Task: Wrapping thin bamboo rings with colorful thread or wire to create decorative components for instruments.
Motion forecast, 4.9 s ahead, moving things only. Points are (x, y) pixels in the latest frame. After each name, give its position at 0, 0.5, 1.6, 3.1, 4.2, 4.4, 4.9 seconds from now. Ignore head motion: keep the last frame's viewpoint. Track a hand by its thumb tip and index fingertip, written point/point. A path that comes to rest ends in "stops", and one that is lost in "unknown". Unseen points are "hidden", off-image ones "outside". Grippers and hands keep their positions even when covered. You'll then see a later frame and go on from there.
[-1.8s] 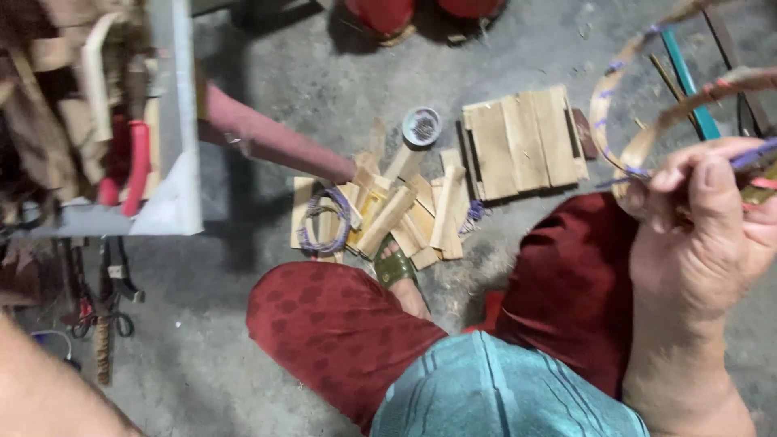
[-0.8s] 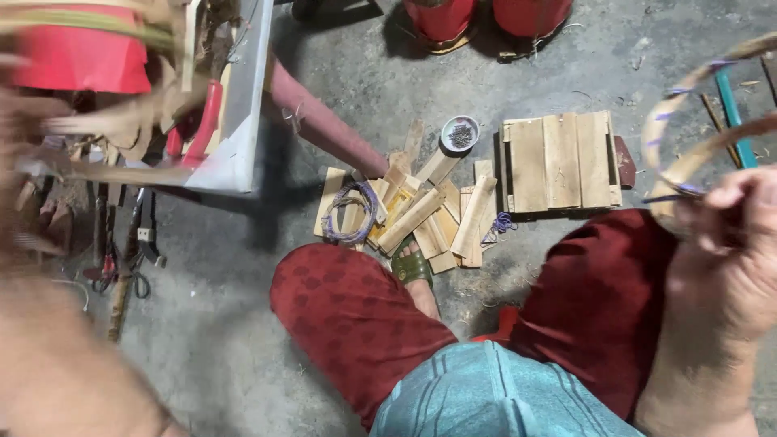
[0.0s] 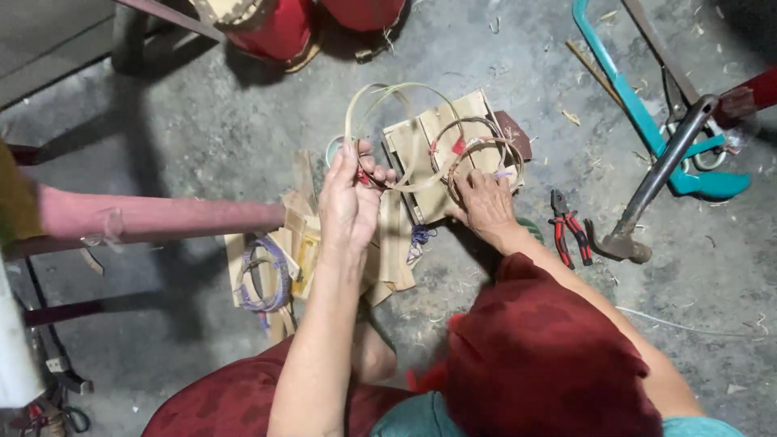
bamboo ring wrapped with red thread: (487, 170) (454, 176) (454, 176) (454, 176) (461, 182) (458, 180) (427, 202)
bamboo ring wrapped with purple thread: (469, 152) (435, 149) stops
small plain bamboo ring: (386, 136) (400, 155) (412, 171) (266, 277) (300, 287) stops
greenish bamboo ring with red tie: (415, 136) (431, 166) (523, 164) (436, 197) (399, 224) (385, 218) (376, 210)
left hand: (343, 146)/(364, 145) (380, 177)/(395, 171) (361, 176)/(383, 177) (279, 244)/(282, 266) (361, 222)/(360, 209) (350, 219)/(350, 209) (396, 217)/(387, 213)
right hand: (451, 210)/(457, 181) (464, 164)/(457, 163) (479, 173)/(466, 176) (466, 182)/(463, 181) (490, 179)/(499, 162) (492, 174)/(493, 165) (461, 185)/(460, 177)

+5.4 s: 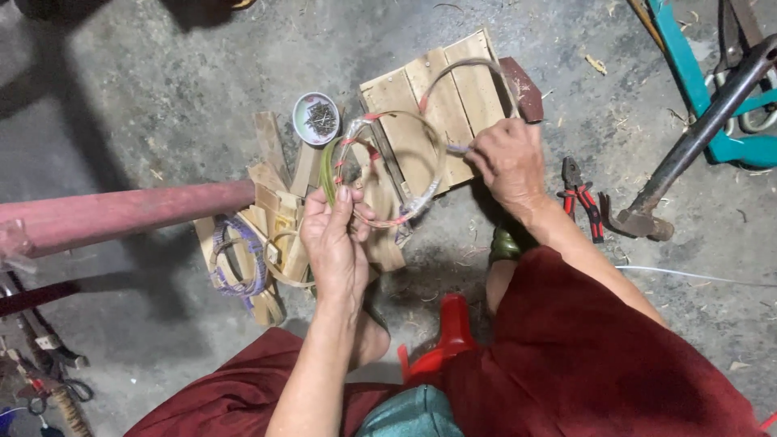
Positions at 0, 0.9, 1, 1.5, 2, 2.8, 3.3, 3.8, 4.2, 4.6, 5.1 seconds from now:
bamboo ring wrapped with red thread: (391, 169) (365, 281) (376, 344) outside outside (530, 261) (407, 349) (375, 311) (472, 360) (489, 416) outside
bamboo ring wrapped with purple thread: (469, 106) hidden hidden hidden outside (656, 353) (411, 420) (369, 406) outside outside (375, 235)
greenish bamboo ring with red tie: (352, 180) (263, 290) (259, 348) outside (282, 412) (298, 221) hidden hidden hidden hidden (276, 393)
left hand: (341, 190)/(337, 189) (238, 395)/(235, 353) outside/(232, 414) outside outside (325, 196)/(298, 179) (317, 372)/(309, 330) (280, 394)/(292, 345) outside/(299, 413) (304, 429)/(303, 400) (417, 212)/(413, 217)

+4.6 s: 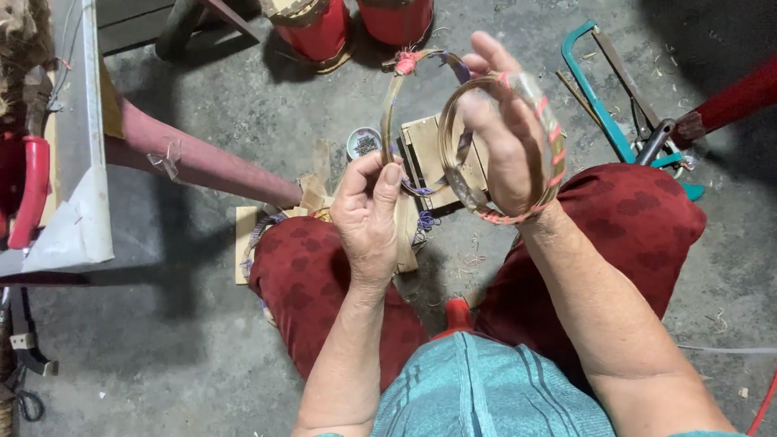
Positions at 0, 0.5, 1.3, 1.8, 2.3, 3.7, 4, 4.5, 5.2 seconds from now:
bamboo ring wrapped with red thread: (501, 148) (544, 154) (500, 131) (524, 151) (509, 149) (394, 118) (400, 120) (412, 125) (442, 146)
bamboo ring wrapped with purple thread: (431, 123) (413, 157) (535, 175) stops
left hand: (396, 173)/(396, 159) (435, 163)/(432, 165) (430, 188)/(451, 174) (429, 198)/(443, 164) (429, 200)/(432, 176) (426, 193)/(410, 179) (431, 198)/(413, 184) (426, 198)/(411, 182) (409, 186)/(410, 165)
right hand: (466, 107)/(474, 48) (539, 78)/(517, 65) (463, 167)/(447, 126) (463, 173)/(469, 170) (456, 169)/(450, 169) (431, 190)/(436, 153) (430, 177)/(430, 159) (440, 169)/(444, 164) (441, 170)/(450, 167)

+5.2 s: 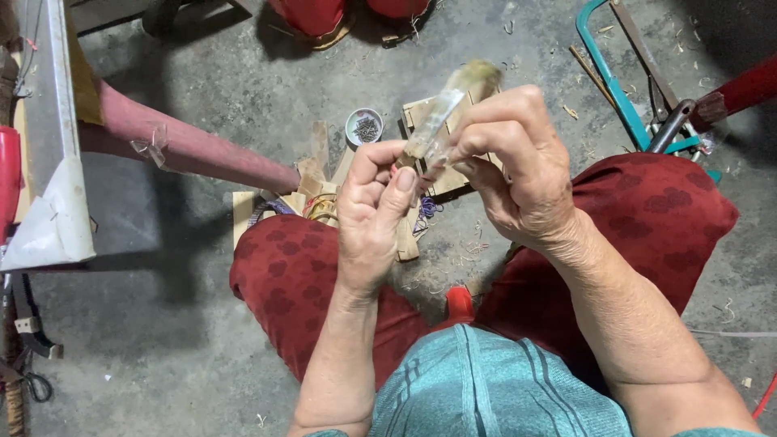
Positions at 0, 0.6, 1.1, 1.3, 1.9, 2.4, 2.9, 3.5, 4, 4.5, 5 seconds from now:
bamboo ring wrapped with red thread: (447, 131) (427, 134) (447, 189) (435, 183) (417, 164) (436, 159) (450, 159) (453, 179) (435, 177) (434, 175) (444, 185)
left hand: (411, 175)/(412, 151) (400, 161)/(397, 138) (404, 181)/(407, 161) (412, 187)/(413, 169) (421, 209)/(426, 198) (419, 181)/(412, 188) (372, 158)/(395, 159) (400, 155)/(401, 135) (378, 149)/(388, 140) (382, 159)/(387, 144) (414, 168)/(419, 159)
right hand: (446, 158)/(456, 155) (455, 161)/(448, 133) (441, 166)/(441, 160) (431, 163)/(430, 165) (430, 193)/(436, 192) (449, 131)/(435, 142) (490, 93)/(467, 111) (463, 105)/(444, 132) (455, 118)/(433, 126) (461, 123)/(444, 130) (456, 137)/(457, 165)

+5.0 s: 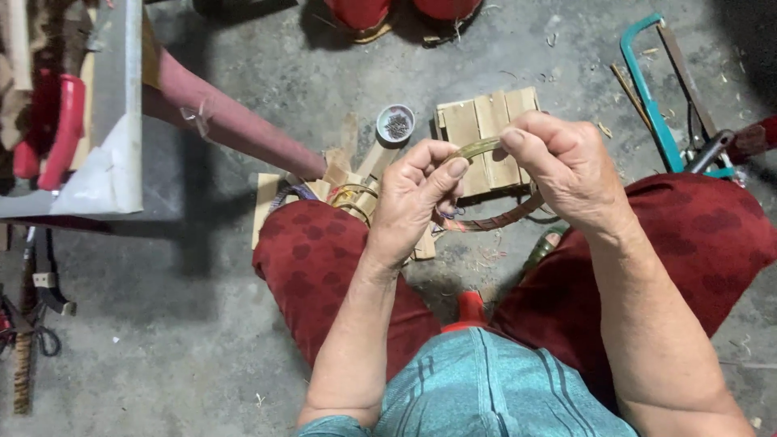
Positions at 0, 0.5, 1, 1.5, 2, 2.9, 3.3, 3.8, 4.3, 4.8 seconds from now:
bamboo ring wrapped with red thread: (488, 182) (501, 177) (497, 156) (449, 159) (451, 152) (455, 135) (499, 101) (515, 107) (499, 63) (439, 51)
left hand: (460, 162)/(464, 155) (453, 154)/(459, 153) (406, 132)/(443, 135) (378, 126)/(389, 162) (373, 132)/(391, 171) (354, 128)/(387, 165) (407, 101)/(423, 91) (424, 106)/(431, 97) (431, 76)/(428, 61) (400, 46)/(394, 36)
right hand: (507, 135)/(504, 164) (535, 111)/(508, 111) (562, 93)/(522, 109) (516, 113)/(490, 148) (481, 151)/(475, 70) (559, 89)/(499, 69) (599, 88)/(556, 109) (626, 74)/(580, 100) (662, 26)/(567, 29) (483, 158)/(491, 60)

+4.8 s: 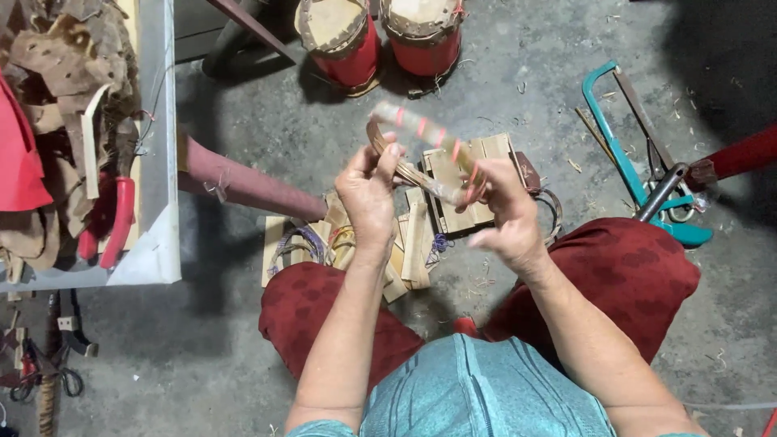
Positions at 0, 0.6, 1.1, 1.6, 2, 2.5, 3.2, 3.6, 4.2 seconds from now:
bamboo ring wrapped with red thread: (425, 155) (461, 137) (453, 137) (374, 159) (352, 173) (350, 176) (448, 183) (463, 175) (457, 177)
small bundle of purple thread: (439, 244) (439, 244) (439, 244) (439, 244) (436, 252) (432, 262) (467, 186) (482, 174) (459, 182)
left hand: (393, 146)/(388, 137) (400, 163)/(409, 154) (390, 162)/(403, 150) (360, 171)/(368, 166) (323, 181)/(337, 179) (330, 196)/(345, 175) (425, 196)/(439, 194) (452, 198)/(453, 180) (415, 170)/(427, 165)
right hand: (464, 246)/(467, 164) (488, 183)/(481, 176) (483, 180)/(472, 176) (462, 177)/(453, 171) (423, 249)/(425, 246) (440, 254)/(442, 256) (449, 170)/(435, 169) (481, 154)/(465, 161) (468, 150)/(455, 148)

